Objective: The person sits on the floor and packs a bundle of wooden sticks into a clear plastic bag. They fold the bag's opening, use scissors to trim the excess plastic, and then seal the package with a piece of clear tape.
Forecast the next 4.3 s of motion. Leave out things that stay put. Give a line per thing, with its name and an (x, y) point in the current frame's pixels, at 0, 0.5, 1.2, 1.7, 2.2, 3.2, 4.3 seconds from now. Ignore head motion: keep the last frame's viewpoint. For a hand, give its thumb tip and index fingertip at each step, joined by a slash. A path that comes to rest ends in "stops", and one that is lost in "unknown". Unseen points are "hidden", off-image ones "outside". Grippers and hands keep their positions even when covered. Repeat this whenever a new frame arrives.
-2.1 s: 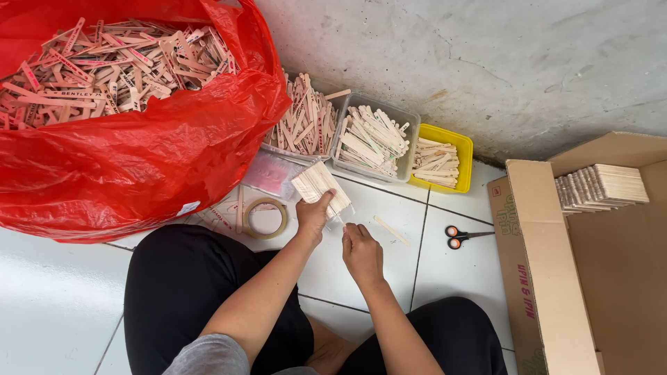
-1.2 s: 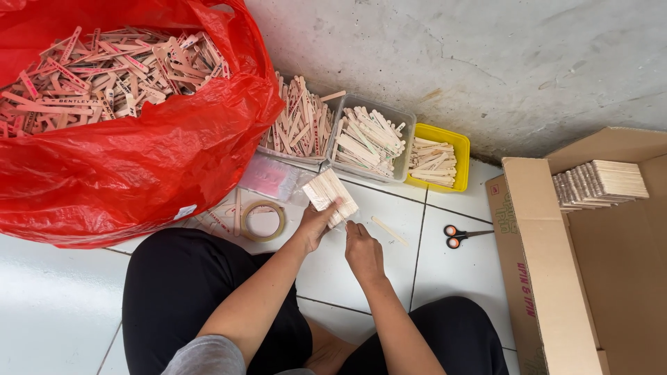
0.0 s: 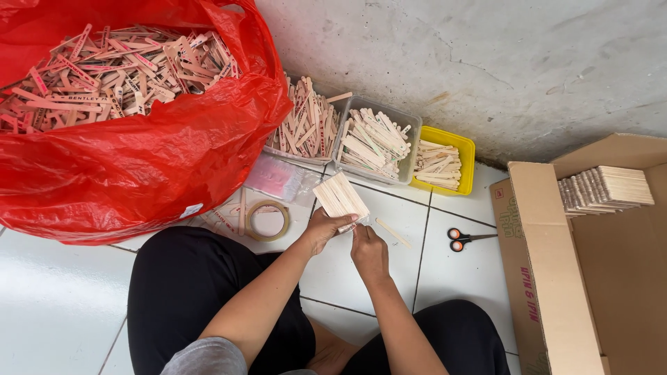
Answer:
bundle of wooden sticks in a clear plastic bag: (341, 200) (339, 203) (351, 214) (366, 232) (365, 238) (363, 236) (370, 211)
single wooden stick: (354, 224) (352, 229) (376, 226) hidden hidden hidden hidden
left hand: (363, 217)/(351, 208) (358, 208)/(348, 206) (352, 215)/(341, 200) (370, 242)/(356, 221) (369, 247)/(357, 225) (367, 243)/(359, 220) (364, 215)/(351, 204)
right hand: (357, 228)/(358, 232) (356, 231)/(358, 234) (394, 218)/(376, 223) (426, 215)/(383, 205) (407, 220)/(375, 213) (407, 227)/(387, 223) (380, 211)/(387, 204)

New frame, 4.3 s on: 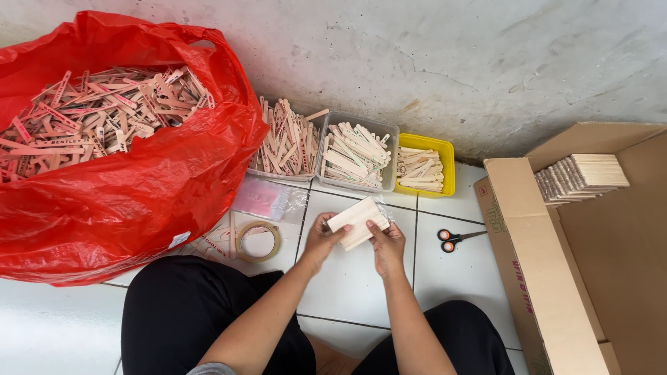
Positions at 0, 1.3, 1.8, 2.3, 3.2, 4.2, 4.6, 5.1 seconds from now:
bundle of wooden sticks in a clear plastic bag: (357, 222) (359, 231) (355, 233) (349, 238) (341, 248) (352, 235) (324, 222) (309, 219)
single wooden stick: (386, 243) (386, 243) (386, 243) (386, 243) (386, 243) (386, 243) (386, 243) (374, 232)
left hand: (351, 227)/(339, 217) (355, 233)/(354, 226) (357, 235)/(355, 226) (341, 217)/(352, 222) (346, 225)/(343, 220) (338, 224)/(341, 223) (322, 212)/(321, 211) (322, 205)/(309, 206)
right hand: (367, 221)/(374, 214) (366, 230)/(362, 217) (362, 233)/(360, 215) (353, 228)/(356, 218) (349, 238)/(350, 238) (359, 231)/(362, 219) (327, 255)/(335, 238) (382, 239)/(382, 237)

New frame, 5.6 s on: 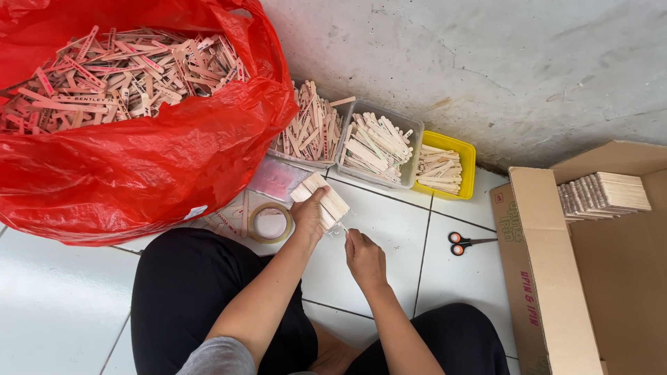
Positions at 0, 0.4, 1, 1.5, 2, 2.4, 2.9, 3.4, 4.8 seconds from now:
bundle of wooden sticks in a clear plastic bag: (320, 201) (319, 199) (319, 200) (327, 206) (341, 197) (336, 193) (343, 198) (340, 207) (344, 224)
single wooden stick: (343, 227) (347, 230) (340, 228) (345, 231) (350, 228) (355, 226) (360, 226) (366, 227) (373, 227)
left hand: (336, 186)/(318, 189) (334, 186)/(317, 184) (334, 187)/(317, 183) (344, 195)/(330, 196) (364, 223)/(353, 206) (357, 210)/(349, 199) (363, 224)/(354, 212) (332, 207)/(328, 191) (361, 215)/(364, 198)
right hand: (350, 236)/(349, 238) (351, 238)/(346, 242) (347, 238)/(347, 235) (349, 240)/(349, 235) (357, 235)/(357, 230) (358, 234)/(359, 232) (355, 236)/(354, 235) (370, 231)/(367, 228) (374, 233)/(373, 235)

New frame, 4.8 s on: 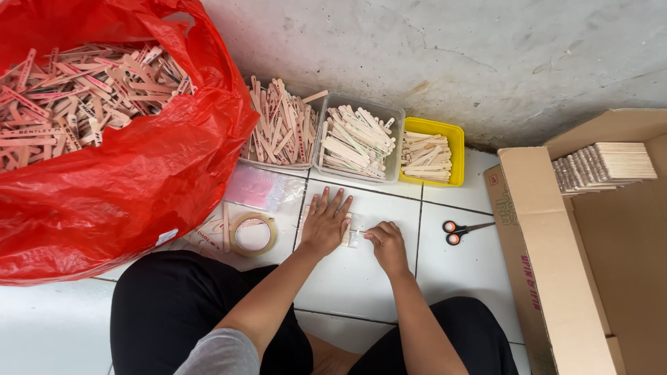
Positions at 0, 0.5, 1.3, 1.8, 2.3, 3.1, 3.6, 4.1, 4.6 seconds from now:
bundle of wooden sticks in a clear plastic bag: (332, 228) (333, 226) (331, 223) (342, 231) (343, 232) (352, 221) (359, 226) (360, 221) (356, 228)
left hand: (348, 217)/(351, 198) (350, 214)/(353, 198) (345, 220)/(347, 200) (357, 228)/(361, 211) (357, 228)/(363, 213) (351, 223)/(341, 207) (357, 236)/(354, 233) (356, 226)/(359, 214) (361, 231)/(361, 223)
right hand: (366, 233)/(365, 235) (359, 231)/(360, 238) (370, 220)/(373, 223) (405, 206)/(385, 201) (398, 204)/(377, 203) (355, 231)/(357, 223) (361, 226)/(365, 225) (364, 225)/(364, 209) (361, 222)/(358, 223)

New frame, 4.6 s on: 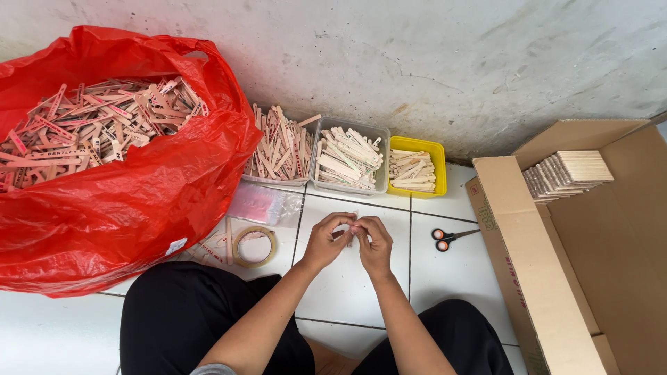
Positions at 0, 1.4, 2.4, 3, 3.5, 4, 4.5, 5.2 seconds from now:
bundle of wooden sticks in a clear plastic bag: (351, 229) (352, 231) (353, 236) (351, 224) (334, 238) (339, 237) (337, 232) (332, 236)
left hand: (356, 231)/(355, 224) (357, 237)/(354, 221) (359, 249)/(354, 238) (358, 229)/(351, 219) (341, 235)/(339, 216) (344, 236)/(351, 221) (345, 235)/(351, 220) (351, 249)/(346, 221)
right hand: (356, 223)/(353, 224) (355, 218)/(359, 224) (356, 230)/(359, 223) (362, 222)/(361, 213) (360, 244)/(357, 245) (361, 250)/(369, 254) (357, 245)/(364, 250) (434, 237)/(443, 234)

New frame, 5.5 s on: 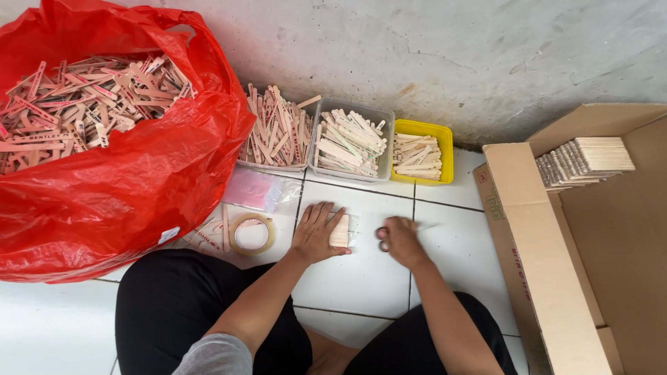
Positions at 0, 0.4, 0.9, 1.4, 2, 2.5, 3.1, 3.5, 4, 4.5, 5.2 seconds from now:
bundle of wooden sticks in a clear plastic bag: (329, 229) (329, 231) (330, 230) (331, 230) (330, 230) (330, 230) (330, 230) (319, 229) (321, 234) (311, 239) (311, 239)
black and orange scissors: (399, 234) (380, 237) (380, 237) (379, 237) (380, 237) (381, 235) (407, 236) stops
left hand: (351, 253)/(343, 211) (349, 251)/(341, 214) (349, 249)/(341, 213) (350, 250)/(342, 214) (351, 249)/(342, 214) (349, 250)/(341, 212) (327, 239)/(307, 206) (310, 212)/(297, 203) (301, 204)/(314, 200) (306, 208)/(306, 212) (312, 220)/(307, 212)
right hand: (380, 237)/(384, 229) (363, 231)/(366, 231) (361, 231)/(364, 233) (362, 231)/(363, 234) (362, 230)/(363, 235) (363, 230)/(364, 230) (357, 238)/(357, 237) (340, 256)/(344, 262) (328, 267)/(330, 277) (320, 271)/(320, 285) (316, 270)/(318, 285)

